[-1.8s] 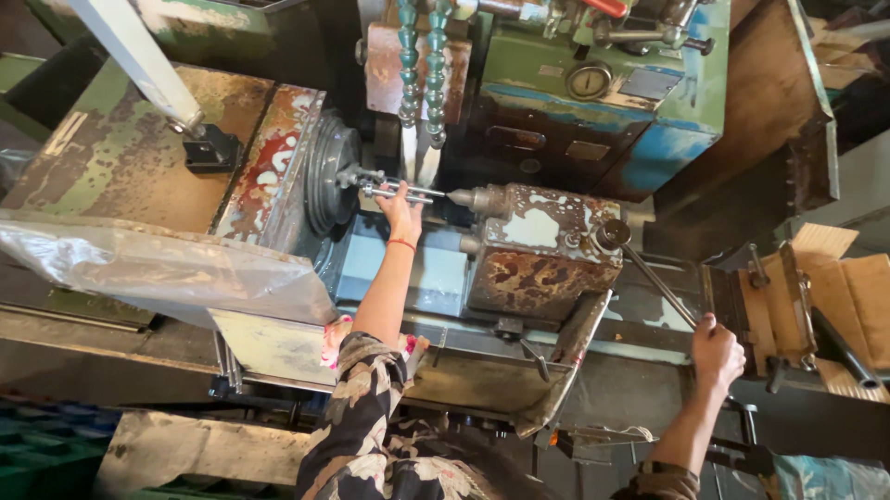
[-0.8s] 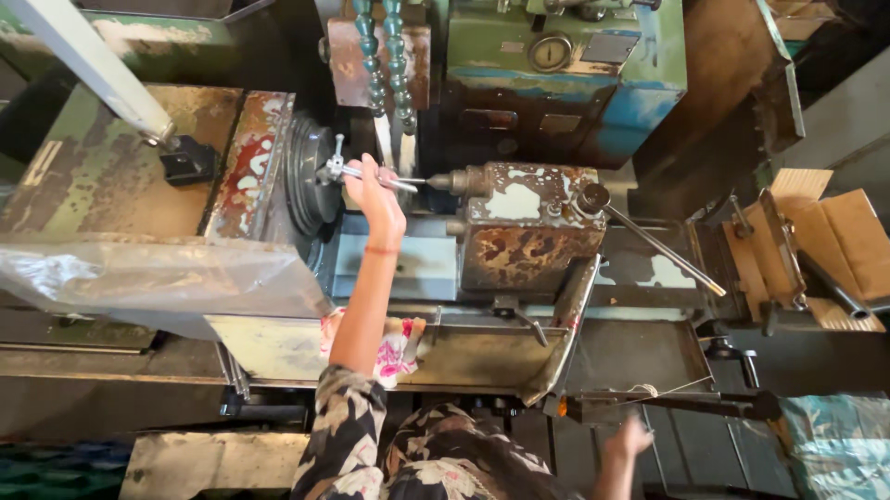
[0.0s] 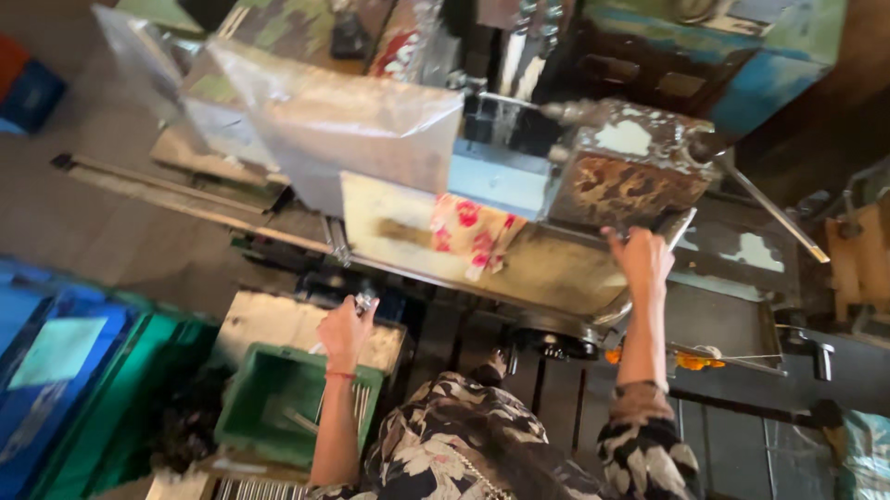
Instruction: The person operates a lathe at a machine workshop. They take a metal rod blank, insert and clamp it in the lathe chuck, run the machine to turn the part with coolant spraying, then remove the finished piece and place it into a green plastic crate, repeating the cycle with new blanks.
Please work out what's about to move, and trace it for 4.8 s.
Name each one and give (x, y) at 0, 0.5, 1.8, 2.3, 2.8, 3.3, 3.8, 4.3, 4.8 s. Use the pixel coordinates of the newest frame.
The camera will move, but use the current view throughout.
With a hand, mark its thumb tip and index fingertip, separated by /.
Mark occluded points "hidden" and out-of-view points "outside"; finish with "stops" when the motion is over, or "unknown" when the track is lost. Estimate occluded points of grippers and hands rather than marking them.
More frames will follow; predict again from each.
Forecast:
steel lathe dog clamp: (364, 301) (360, 336) (274, 383) (335, 359) (332, 388) (316, 410) (306, 406) (322, 373) (437, 372)
short steel rod: (362, 307) (387, 333) (315, 363) (333, 370) (330, 392) (312, 415) (304, 409) (326, 380) (356, 406)
small metal snap gauge: (616, 236) (423, 325) (500, 306) (582, 235) stops
left hand: (376, 296)/(361, 309) (349, 313)/(353, 297) (277, 368)/(283, 365) (350, 353)/(340, 357) (341, 363)/(343, 388) (325, 382)/(317, 407) (308, 377)/(308, 405) (339, 380)/(345, 380) (356, 400)/(357, 395)
right hand: (610, 229)/(631, 238) (433, 313)/(428, 315) (503, 293)/(504, 294) (544, 243)/(539, 236) (373, 362)/(374, 377) (346, 376)/(339, 384) (334, 386)/(330, 383) (345, 365)/(345, 357) (465, 376)/(465, 367)

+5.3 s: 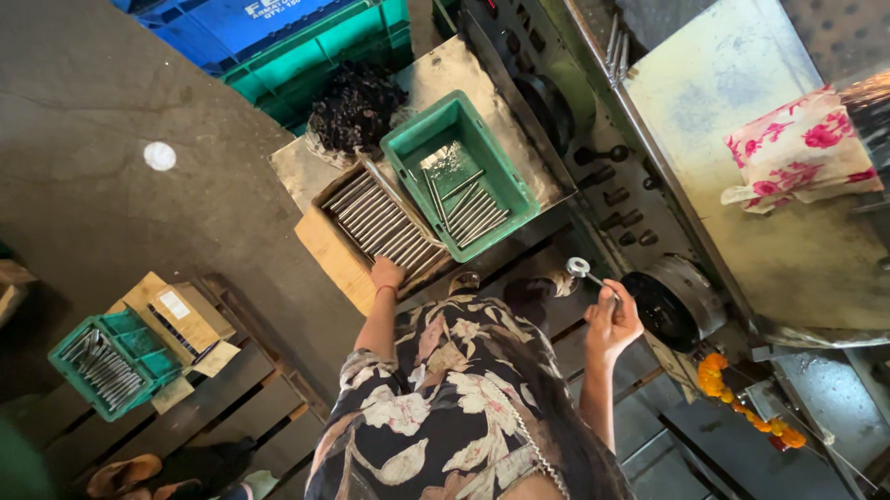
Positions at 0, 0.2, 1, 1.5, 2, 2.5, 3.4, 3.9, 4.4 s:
steel lathe dog clamp: (580, 268) (570, 269) (569, 215) (574, 240) (589, 221) (615, 236) (753, 206) outside (878, 71)
short steel rod: hidden (405, 256) (554, 220) (560, 243) (537, 248) (601, 239) (689, 232) (870, 147) (854, 111)
left hand: (408, 259)/(386, 254) (418, 248)/(405, 254) (562, 231)/(571, 201) (582, 263)/(586, 241) (609, 236)/(602, 232) (644, 258)/(637, 246) (791, 226)/(778, 218) outside outside
right hand: (605, 289)/(606, 283) (594, 288)/(595, 282) (599, 239)/(598, 229) (604, 256)/(591, 257) (605, 252)/(614, 250) (636, 275)/(639, 262) (770, 255)/(728, 272) outside outside

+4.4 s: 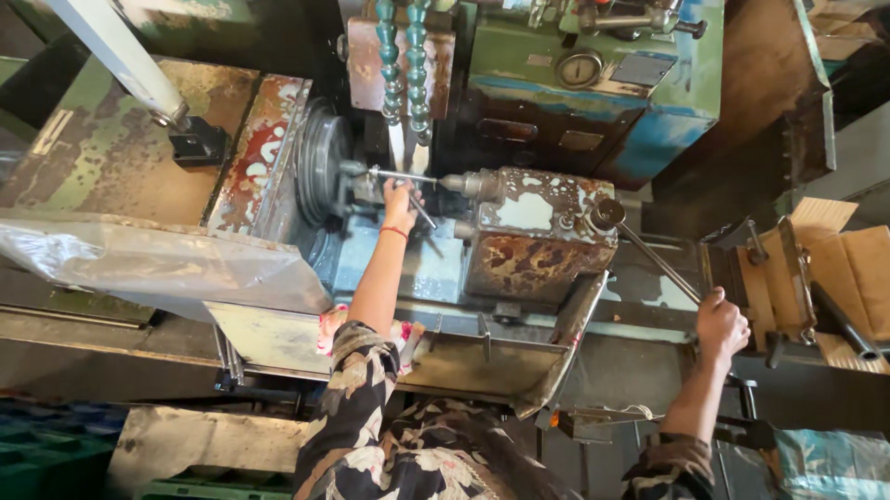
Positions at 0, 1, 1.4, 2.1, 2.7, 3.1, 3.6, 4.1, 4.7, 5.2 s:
steel lathe dog clamp: (403, 187) (390, 174) (369, 175) (366, 171) (367, 177) (367, 177) hidden hidden hidden hidden
steel lathe dog clamp: (374, 175) (392, 164) (368, 183) (364, 184) (368, 237) (284, 371) (238, 472) outside outside outside
short steel rod: (406, 176) (420, 191) (398, 186) (395, 183) (385, 273) (284, 379) (234, 478) outside outside outside
short steel rod: (421, 211) (413, 195) (406, 182) (407, 176) (402, 177) (402, 177) hidden hidden hidden hidden
left hand: (412, 168)/(397, 161) (416, 165)/(399, 164) (400, 164)/(376, 164) (396, 161)/(375, 163) (380, 236)/(381, 250) (306, 357)/(301, 380) (247, 446)/(250, 471) outside outside outside
right hand: (717, 281)/(714, 306) (736, 277)/(726, 292) (737, 275)/(731, 289) (715, 293)/(716, 303) (609, 421)/(598, 422) (585, 415)/(573, 418) (276, 461)/(278, 472) (256, 482)/(259, 494) outside outside

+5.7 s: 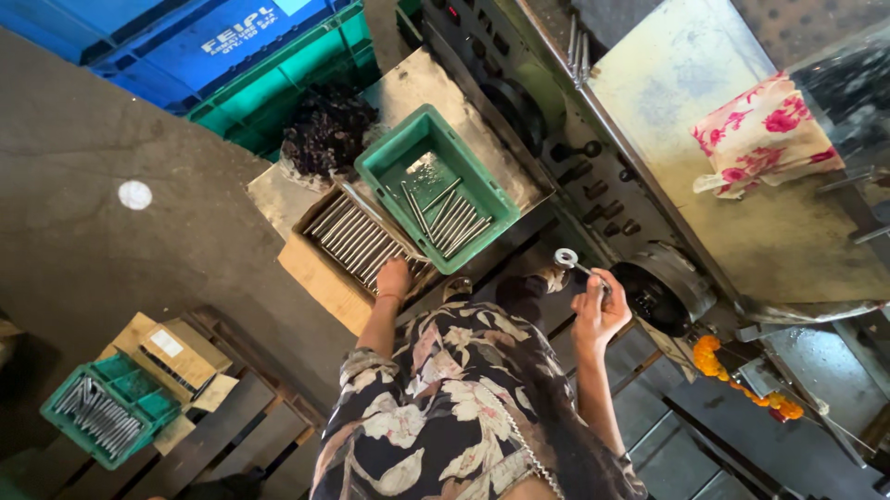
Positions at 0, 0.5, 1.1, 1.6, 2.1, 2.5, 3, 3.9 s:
steel lathe dog clamp: (567, 258) (544, 255) (552, 209) (557, 254) (570, 219) (578, 237) (590, 242) (586, 240)
short steel rod: (398, 261) (389, 247) (527, 247) (547, 254) (530, 257) (567, 245) (573, 250) (550, 275)
left hand: (409, 263)/(404, 259) (403, 242)/(399, 236) (547, 227)/(553, 199) (563, 272)/(569, 249) (589, 234)/(582, 230) (602, 255)/(596, 243) (608, 261)/(604, 250) (597, 245)/(593, 242)
right hand: (593, 279)/(594, 271) (569, 272)/(568, 263) (581, 239)/(578, 229) (586, 249)/(568, 260) (588, 247)/(600, 243) (595, 271)/(607, 261) (604, 297)/(594, 298) (591, 283)/(577, 294)

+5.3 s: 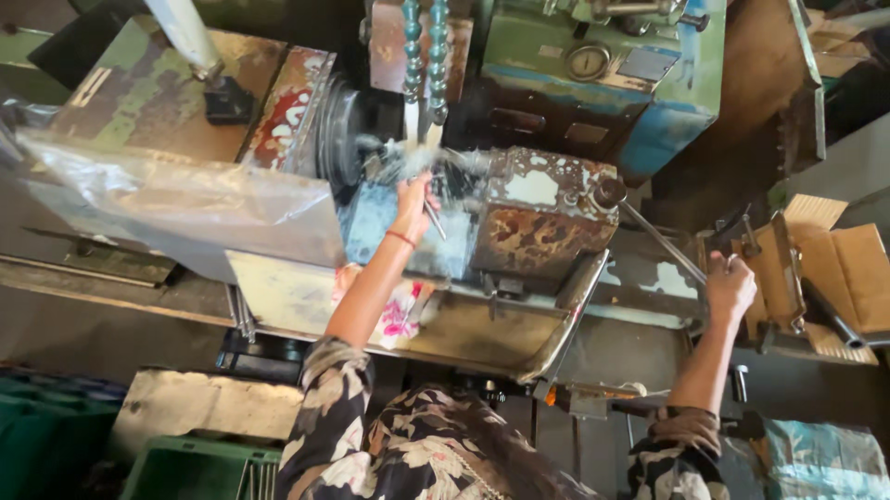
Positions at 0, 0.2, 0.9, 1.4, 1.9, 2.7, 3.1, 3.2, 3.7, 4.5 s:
steel lathe dog clamp: hidden hidden hidden hidden (388, 156) (407, 141) (397, 157) (398, 158) (382, 163) (378, 161)
steel lathe dog clamp: (414, 187) (410, 168) hidden hidden (409, 171) (413, 134) (402, 146) (403, 147) (389, 153) (390, 152)
short steel rod: (432, 218) (434, 196) (429, 202) (428, 199) (429, 194) (443, 155) (434, 169) (435, 172) (421, 162) (423, 158)
left hand: (429, 167)/(421, 173) (422, 146)/(407, 153) (414, 152)/(406, 152) (413, 152)/(406, 150) (415, 147)/(406, 142) (436, 137)/(416, 133) (428, 146)/(408, 145) (425, 146)/(408, 146) (406, 143)/(390, 146) (405, 138)/(385, 142)
right hand: (712, 243)/(712, 260) (693, 248)/(709, 271) (710, 262)/(707, 280) (713, 258)/(709, 279) (711, 265)/(706, 287) (722, 260)/(719, 275) (724, 259)/(720, 275) (724, 259)/(719, 276) (723, 255)/(718, 277) (710, 277)/(712, 297)

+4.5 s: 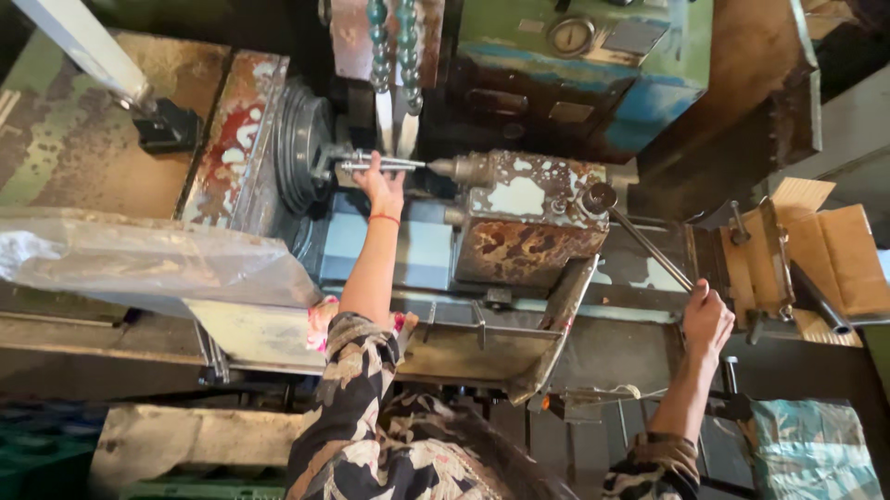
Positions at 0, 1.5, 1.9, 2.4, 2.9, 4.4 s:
steel lathe dog clamp: (348, 167) (212, 489) outside outside outside (377, 463)
short steel rod: (380, 167) (213, 490) outside outside outside hidden
left hand: (375, 142)/(353, 146) (220, 465)/(230, 483) outside outside outside outside
right hand: (701, 272)/(702, 292) (251, 471)/(257, 478) (239, 487)/outside outside outside (399, 463)/(400, 452)

